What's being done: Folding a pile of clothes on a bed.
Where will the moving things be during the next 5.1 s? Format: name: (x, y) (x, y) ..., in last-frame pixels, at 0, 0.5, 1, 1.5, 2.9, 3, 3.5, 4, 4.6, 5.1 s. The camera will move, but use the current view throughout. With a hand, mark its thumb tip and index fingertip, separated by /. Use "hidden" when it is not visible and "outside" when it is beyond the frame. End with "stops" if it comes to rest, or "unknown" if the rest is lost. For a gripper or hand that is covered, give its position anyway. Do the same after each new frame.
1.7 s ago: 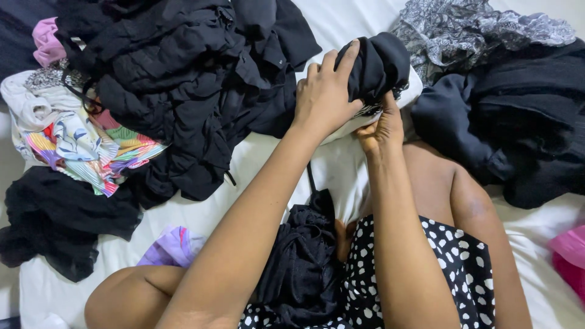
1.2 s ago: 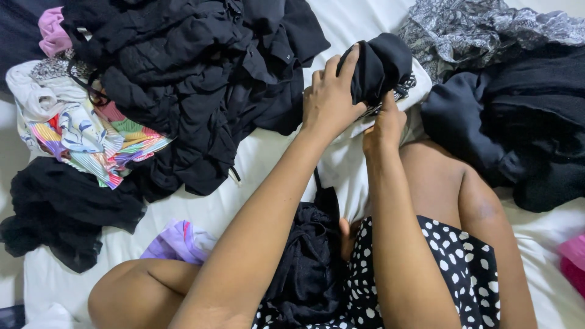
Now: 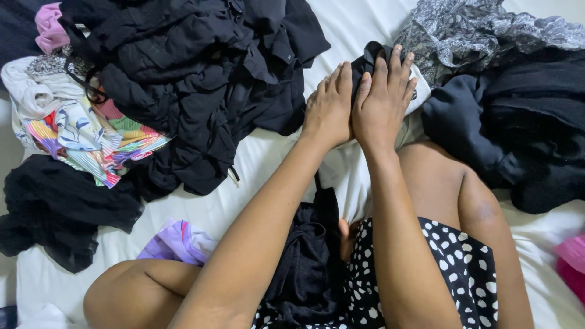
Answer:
rolled black garment: (371, 66) (366, 65) (367, 63) (377, 62) (313, 67) stops
black garment with thin straps: (309, 261) (309, 261) (309, 261) (309, 261) (294, 255) (295, 256) (260, 226) (239, 191) (245, 190) (257, 188)
left hand: (355, 106)/(344, 60) (353, 105)/(342, 64) (356, 100)/(343, 70) (357, 100)/(343, 69) (296, 252)/(297, 222) (292, 245)/(296, 226) (258, 183)/(254, 167) (216, 119)/(220, 110) (228, 129)/(224, 118) (263, 166)/(217, 138)
right hand: (367, 74)/(381, 57) (366, 75)/(380, 58) (363, 77)/(379, 55) (352, 77)/(355, 57) (270, 133)/(260, 110) (265, 136)/(255, 113) (257, 145)/(250, 124) (245, 146)/(248, 110) (263, 140)/(261, 123) (283, 129)/(271, 129)

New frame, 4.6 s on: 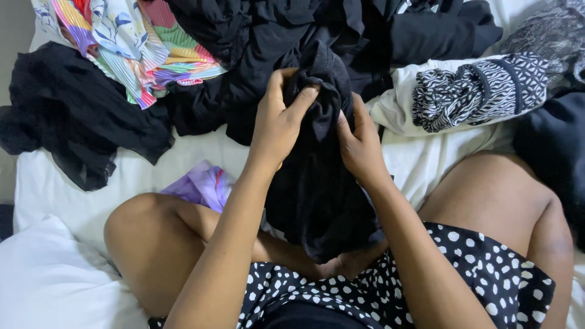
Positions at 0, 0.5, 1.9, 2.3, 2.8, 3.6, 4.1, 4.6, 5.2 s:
black garment with thin straps: (318, 163) (327, 163) (334, 152) (331, 165) (330, 185) (342, 170) (338, 162) (321, 187) (331, 176)
left hand: (314, 88)/(304, 74) (340, 141)/(285, 95) (292, 123)/(279, 99) (312, 111)/(293, 132) (331, 122)/(321, 111) (322, 159)/(298, 154) (296, 130)/(298, 133) (289, 110)/(305, 108) (318, 133)/(311, 113)
right hand: (336, 112)/(338, 91) (356, 105)/(340, 102) (388, 89)/(373, 73) (366, 105)/(350, 93) (331, 137)/(331, 105) (424, 89)/(427, 81) (423, 78)/(431, 74) (317, 126)/(320, 116) (350, 109)/(336, 100)

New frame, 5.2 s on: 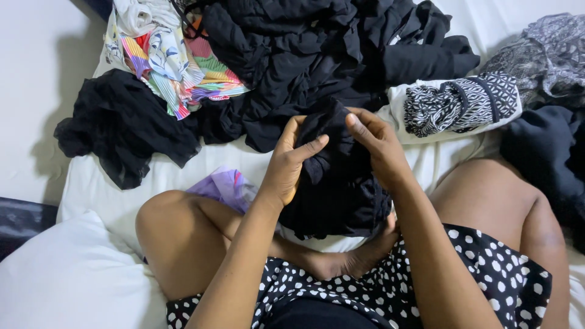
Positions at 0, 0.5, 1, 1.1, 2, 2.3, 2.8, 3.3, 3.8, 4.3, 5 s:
black garment with thin straps: (336, 175) (342, 176) (348, 182) (348, 181) (329, 191) (333, 189) (341, 179) (340, 181) (336, 185) (337, 178) (341, 183)
left hand: (324, 138)/(319, 123) (334, 153)/(324, 149) (353, 157)/(357, 150) (350, 155)/(348, 142) (299, 130)/(303, 126) (303, 132)/(308, 128) (348, 149)/(332, 105) (341, 138)/(347, 134) (328, 128)/(334, 124) (332, 132)/(337, 107) (347, 151)/(345, 132)
right hand: (351, 120)/(340, 114) (364, 116)/(362, 105) (369, 112)/(377, 104) (371, 111)/(380, 105) (305, 162)/(322, 134) (318, 149)/(332, 121) (352, 124)/(361, 100) (352, 131)/(361, 107) (347, 141)/(341, 131) (375, 115)/(358, 106) (353, 132)/(358, 106)

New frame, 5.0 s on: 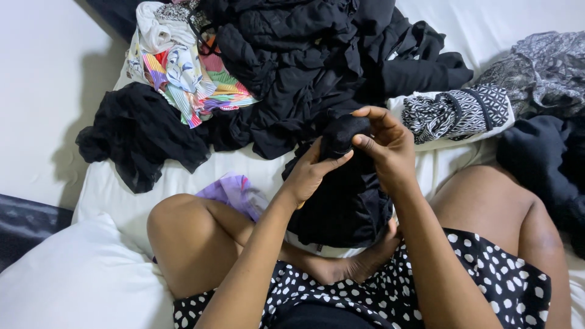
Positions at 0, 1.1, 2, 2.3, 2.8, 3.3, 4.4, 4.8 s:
black garment with thin straps: (343, 186) (334, 185) (341, 186) (340, 185) (350, 164) (341, 164) (333, 154) (337, 153)
left hand: (348, 155)/(346, 138) (326, 136)/(324, 119) (339, 158)/(329, 98) (341, 163)/(324, 98) (339, 167)/(340, 159) (313, 136)/(326, 136) (338, 167)/(331, 135) (341, 177)/(344, 156)
right hand: (353, 138)/(358, 113) (344, 143)/(345, 131) (338, 154)/(332, 128) (334, 153)/(338, 125) (358, 141)/(378, 103) (332, 160)/(349, 123) (345, 157)/(341, 129) (344, 151)/(345, 124)

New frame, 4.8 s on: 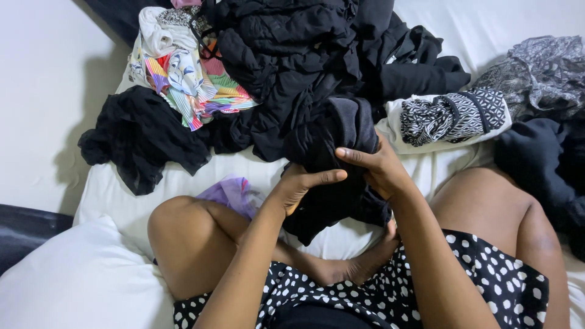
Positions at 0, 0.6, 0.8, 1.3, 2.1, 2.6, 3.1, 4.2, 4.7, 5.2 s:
black garment with thin straps: (335, 154) (357, 142) (348, 146) (327, 178) (326, 156) (347, 145) (354, 147) (330, 152) (339, 150) (339, 149)
left hand: (338, 177)/(341, 156) (332, 167)/(335, 162) (322, 155)/(335, 156) (311, 151)/(319, 141) (329, 182)/(329, 162) (331, 172)/(335, 164) (288, 140)/(345, 148) (322, 183)/(313, 121) (331, 190)/(333, 166) (287, 141)/(331, 143)
right hand: (341, 152)/(342, 125) (360, 137)/(379, 108) (351, 144)/(363, 110) (348, 184)/(324, 155) (338, 173)/(343, 123) (355, 153)/(378, 113) (370, 137)/(392, 116) (355, 181)/(348, 123) (353, 176)/(354, 121) (353, 169)/(359, 122)

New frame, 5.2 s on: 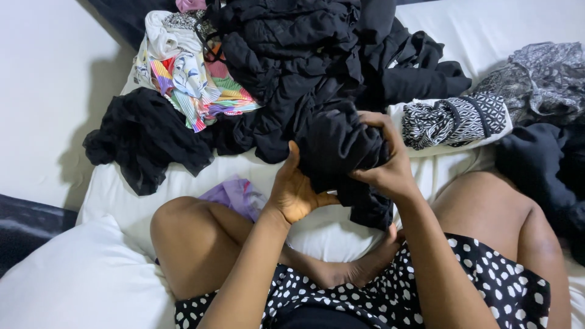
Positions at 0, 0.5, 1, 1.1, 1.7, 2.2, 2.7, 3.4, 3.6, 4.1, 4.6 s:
black garment with thin straps: (340, 152) (324, 169) (308, 143) (307, 137) (297, 137) (305, 150) (315, 160) (323, 172) (322, 181) (319, 183) (310, 167)
left hand: (289, 144)/(333, 146) (297, 150)/(318, 155) (276, 138)/(292, 132) (271, 136)/(286, 128) (272, 140)/(276, 121) (288, 159)/(291, 148) (305, 170)/(298, 151) (314, 177)/(308, 160) (287, 172)/(308, 165) (314, 181)/(315, 165) (289, 164)/(303, 154)
right hand: (354, 172)/(360, 125) (332, 188)/(322, 152) (364, 138)/(363, 119) (353, 151)/(356, 139) (342, 176)/(342, 167) (361, 138)/(343, 141) (345, 131)/(333, 120) (331, 135)/(345, 127) (321, 134)/(333, 132) (350, 123)/(337, 117) (361, 148)/(363, 147)

